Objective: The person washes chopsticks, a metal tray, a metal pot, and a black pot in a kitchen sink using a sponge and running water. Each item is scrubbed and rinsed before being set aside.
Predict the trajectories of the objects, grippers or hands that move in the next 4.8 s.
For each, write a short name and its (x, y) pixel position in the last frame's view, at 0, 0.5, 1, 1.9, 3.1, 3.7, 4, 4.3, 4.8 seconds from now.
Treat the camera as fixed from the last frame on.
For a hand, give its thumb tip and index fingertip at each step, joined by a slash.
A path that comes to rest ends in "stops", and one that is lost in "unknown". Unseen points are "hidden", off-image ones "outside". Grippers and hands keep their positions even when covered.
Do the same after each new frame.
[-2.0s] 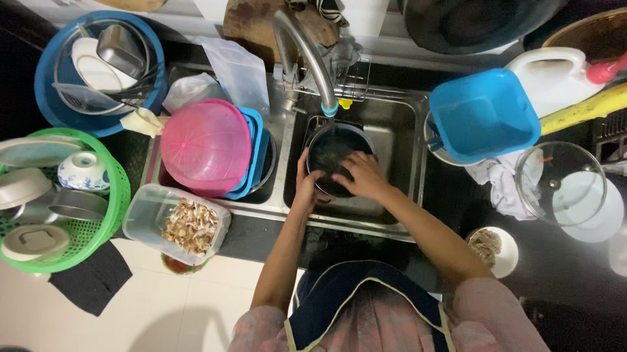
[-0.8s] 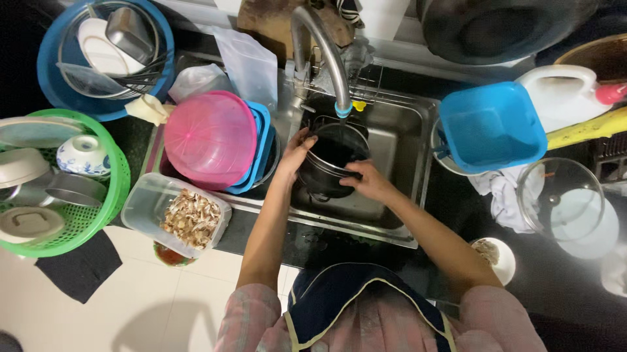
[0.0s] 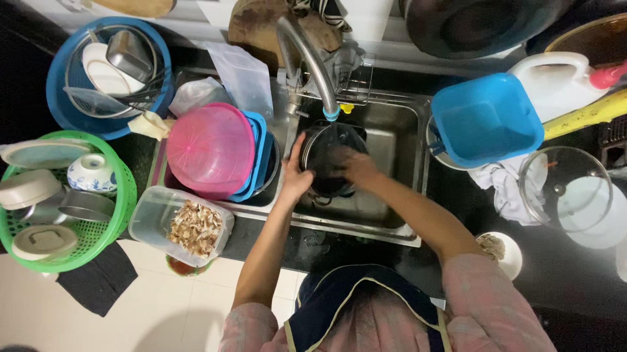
black pot: (333, 158) (341, 165) (341, 154) (345, 160) (348, 174) (345, 165) (330, 160) (338, 166) (346, 166)
left hand: (310, 173)/(301, 134) (318, 177)/(310, 139) (338, 180)/(326, 166) (325, 178)/(318, 158) (324, 172)/(327, 170) (323, 178)/(324, 141) (305, 175)/(298, 144) (323, 181)/(320, 164) (325, 176)/(315, 147)
right hand: (353, 181)/(329, 171) (363, 169)/(374, 142) (373, 174)/(373, 127) (369, 160)/(377, 129) (372, 177)/(383, 172) (357, 180)/(354, 175) (355, 167)/(355, 156) (365, 168)/(363, 150) (367, 179)/(365, 172)

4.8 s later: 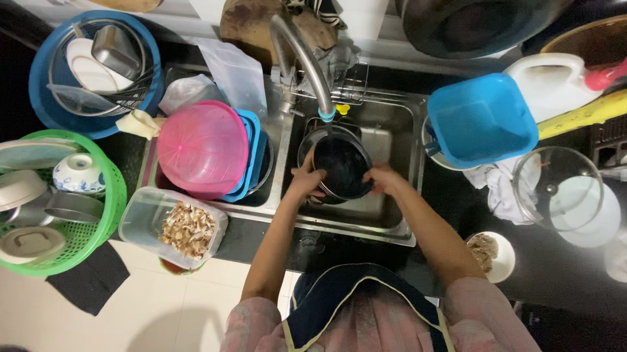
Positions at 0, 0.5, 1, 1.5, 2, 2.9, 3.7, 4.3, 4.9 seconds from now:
black pot: (342, 165) (332, 154) (335, 159) (385, 167) (578, 249) (584, 264) stops
steel pot with handles: (315, 140) (315, 140) (315, 140) (315, 140) (332, 157) (332, 152) (353, 158) (343, 182) (338, 169)
left hand: (321, 175)/(311, 147) (310, 187)/(338, 158) (322, 186)/(294, 158) (340, 183)/(337, 153) (332, 134)/(334, 133) (331, 193)/(329, 186) (348, 157)/(344, 154) (352, 171)/(342, 172) (338, 151)/(334, 135)
right hand: (363, 178)/(361, 171) (342, 155)/(337, 154) (357, 155)/(365, 129) (419, 185)/(448, 149) (567, 277)/(584, 271) (552, 286)/(535, 270) (563, 282)/(535, 274) (399, 203)/(411, 175) (351, 157)/(350, 163)

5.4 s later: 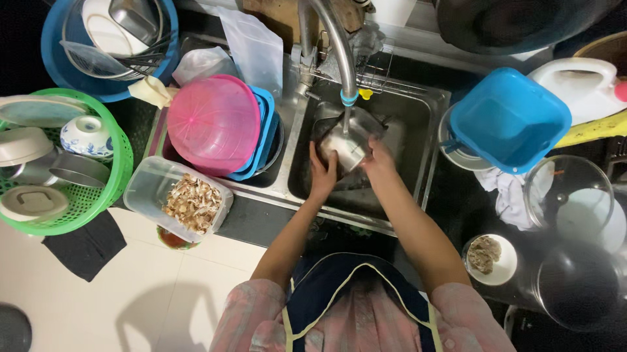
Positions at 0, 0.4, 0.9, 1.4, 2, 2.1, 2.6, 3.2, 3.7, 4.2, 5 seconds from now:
steel pot with handles: (348, 141) (348, 156) (348, 161) (351, 152) (355, 161) (352, 162) (360, 171) (358, 157) (341, 151) (349, 182) (354, 150)
left hand: (333, 154)/(311, 143) (309, 152)/(331, 157) (308, 151)/(313, 166) (320, 171)/(307, 133) (328, 188)/(321, 157) (325, 187)/(316, 155) (328, 190)/(323, 157) (332, 168)/(333, 160) (310, 157)/(299, 143) (309, 159)/(314, 168) (299, 146)/(316, 165)
right hand: (371, 137)/(367, 136) (363, 146)/(365, 148) (366, 206)/(356, 195) (343, 212)/(331, 188) (346, 160)/(345, 146) (352, 165)/(354, 158) (362, 222)/(367, 199) (376, 203)/(373, 196) (357, 190)/(360, 184) (354, 177)/(360, 173) (359, 195)/(360, 190)

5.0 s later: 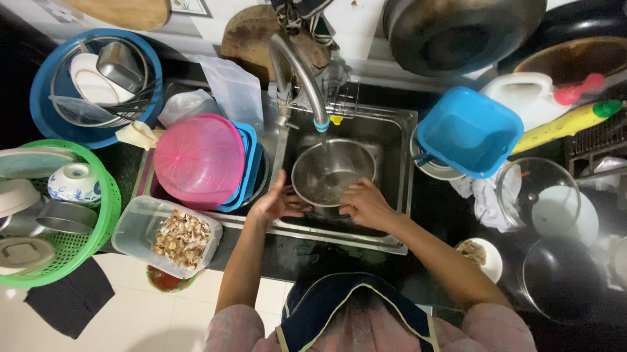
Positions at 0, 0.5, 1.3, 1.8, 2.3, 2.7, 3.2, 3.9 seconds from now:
steel pot with handles: (333, 173) (347, 177) (337, 180) (336, 186) (360, 193) (368, 213) (377, 211) (372, 185)
rectangular metal tray: (323, 146) (323, 146) (323, 146) (314, 159) (309, 166) (320, 170) (342, 157) hidden
left hand: (281, 174)/(300, 190) (317, 196)/(304, 163) (310, 201)/(302, 171) (307, 195)/(305, 183) (319, 219)/(315, 213) (321, 222)/(320, 218) (331, 178)/(330, 175) (324, 158)/(333, 160)
right hand: (342, 215)/(343, 209) (332, 210)/(330, 212) (361, 218)/(352, 215) (365, 229)/(355, 221) (382, 237)/(373, 227) (391, 253)/(380, 240) (402, 240)/(385, 233) (369, 156)/(388, 166)

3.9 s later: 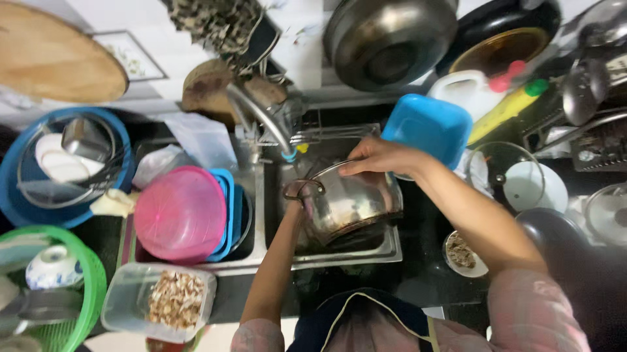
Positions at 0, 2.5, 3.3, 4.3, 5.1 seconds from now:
rectangular metal tray: hidden (315, 195) (309, 212) (316, 210) (313, 189)
left hand: (303, 181)/(311, 182) (299, 200)/(299, 197) (293, 244)/(298, 241) (287, 223)/(277, 215) (284, 222)/(276, 205)
right hand: (343, 173)/(362, 179) (501, 132)/(498, 110) (330, 218)/(329, 212) (342, 216)/(341, 213) (335, 191)/(332, 185)

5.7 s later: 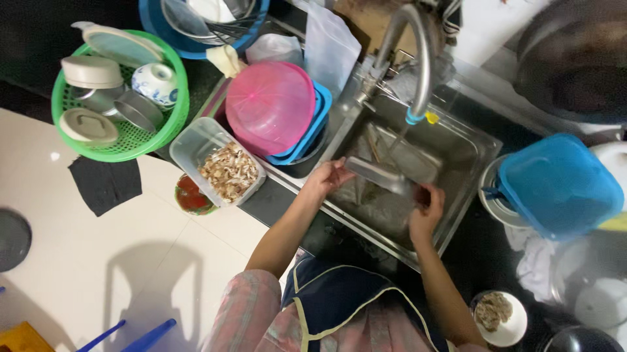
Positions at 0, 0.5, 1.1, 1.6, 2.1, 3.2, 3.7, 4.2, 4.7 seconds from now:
rectangular metal tray: (385, 181) (325, 149) (283, 72) (286, 77) stops
bunch of wooden chopsticks: (370, 166) (370, 166) (370, 166) (370, 166) (368, 172) (375, 144) (374, 170) (381, 145) (380, 146)
left hand: (341, 156)/(350, 163) (272, 158)/(275, 154) (254, 103)/(257, 97) (301, 152)/(301, 145) (328, 196)/(331, 190) (354, 156)/(370, 143) (349, 148)/(355, 148) (373, 122)/(386, 126) (367, 133)/(382, 138)
right hand: (423, 204)/(423, 185) (395, 231)/(400, 216) (383, 185)/(385, 182) (384, 156)/(387, 154) (364, 176)/(367, 174) (370, 146)/(367, 147) (365, 161)/(360, 167) (378, 136)/(381, 135) (377, 138)/(377, 144)

